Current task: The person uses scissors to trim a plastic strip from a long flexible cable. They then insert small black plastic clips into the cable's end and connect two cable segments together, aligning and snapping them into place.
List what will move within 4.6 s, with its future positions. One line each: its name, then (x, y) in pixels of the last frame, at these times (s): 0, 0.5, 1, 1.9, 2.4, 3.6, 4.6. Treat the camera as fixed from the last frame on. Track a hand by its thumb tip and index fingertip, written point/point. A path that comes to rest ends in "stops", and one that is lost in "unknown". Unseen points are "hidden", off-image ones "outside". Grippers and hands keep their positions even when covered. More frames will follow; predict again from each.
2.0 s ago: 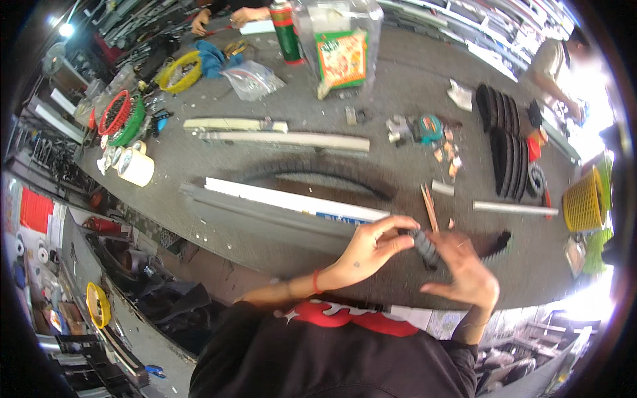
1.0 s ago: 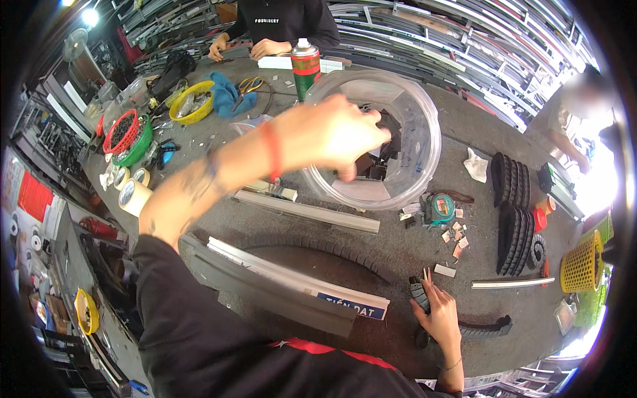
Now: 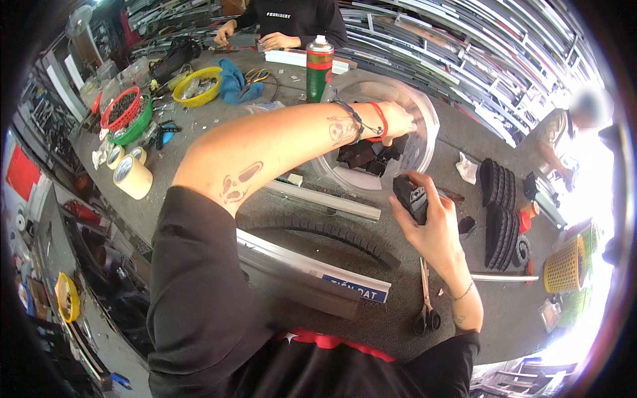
coiled black plastic cable chain: (412, 200) (410, 213) (413, 209) (413, 197) (427, 188) (411, 208) (402, 217)
black plastic end clip: hidden (308, 168) (268, 230) stops
black plastic end clip: hidden hidden hidden (373, 135) (390, 183) hidden hidden
left hand: (383, 137)/(398, 129) (268, 190)/(297, 144) (363, 214)/(355, 190) (345, 172)/(349, 173) (345, 214)/(342, 223) (398, 163)/(408, 139) (351, 162)/(374, 141)
right hand: (392, 201)/(405, 165) (393, 215)/(405, 191) (390, 211)/(405, 187) (392, 198)/(407, 174) (397, 180)/(411, 158) (390, 209)/(403, 188) (381, 217)/(397, 194)

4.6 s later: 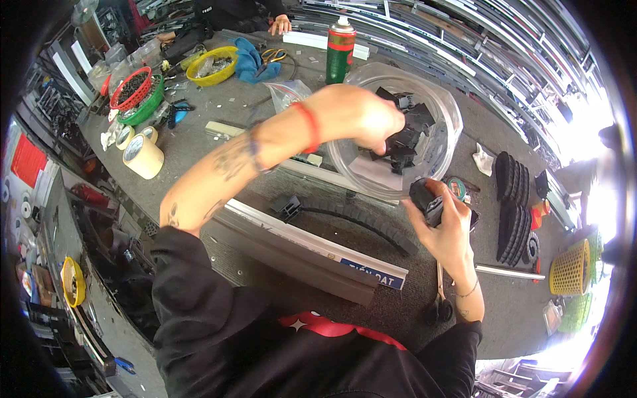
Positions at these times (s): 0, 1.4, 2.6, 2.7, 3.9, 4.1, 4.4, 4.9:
coiled black plastic cable chain: (427, 202) (420, 219) (426, 198) (426, 198) (422, 228) (422, 224) (419, 222) (411, 222)
large clear plastic jar: (395, 131) (399, 142) (401, 134) (401, 134) (397, 148) (400, 144) (391, 141) (382, 141)
left hand: (375, 144)/(398, 124) (410, 120)/(409, 117) (358, 139)/(370, 134) (358, 138)/(370, 134) (397, 139)/(397, 138) (408, 152)/(407, 148) (387, 145)/(385, 139) (367, 124)/(363, 120)
right hand: (406, 201)/(423, 178) (402, 219)/(415, 196) (404, 199)/(423, 176) (404, 199)/(422, 177) (401, 226)/(414, 205) (403, 222)/(416, 203) (400, 221)/(414, 200) (391, 221)/(406, 200)

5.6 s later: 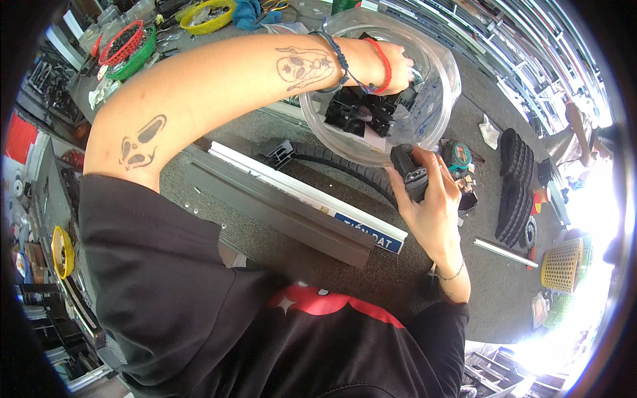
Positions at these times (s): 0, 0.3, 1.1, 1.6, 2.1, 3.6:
coiled black plastic cable chain: (410, 172) (397, 175) (403, 174) (410, 166) (411, 170) (380, 187)
large clear plastic jar: (380, 90) (372, 90) (378, 90) (389, 83) (385, 88) (366, 104)
left hand: (378, 85)/(378, 84) (369, 85)/(371, 83) (430, 82)/(418, 79) (370, 101)/(379, 86) (352, 101)/(351, 91) (385, 102)/(380, 97)
right hand: (388, 172)/(407, 148) (380, 176)/(395, 151) (381, 175)/(400, 149) (385, 168)/(406, 142) (390, 171)/(411, 146) (374, 202)/(382, 164)

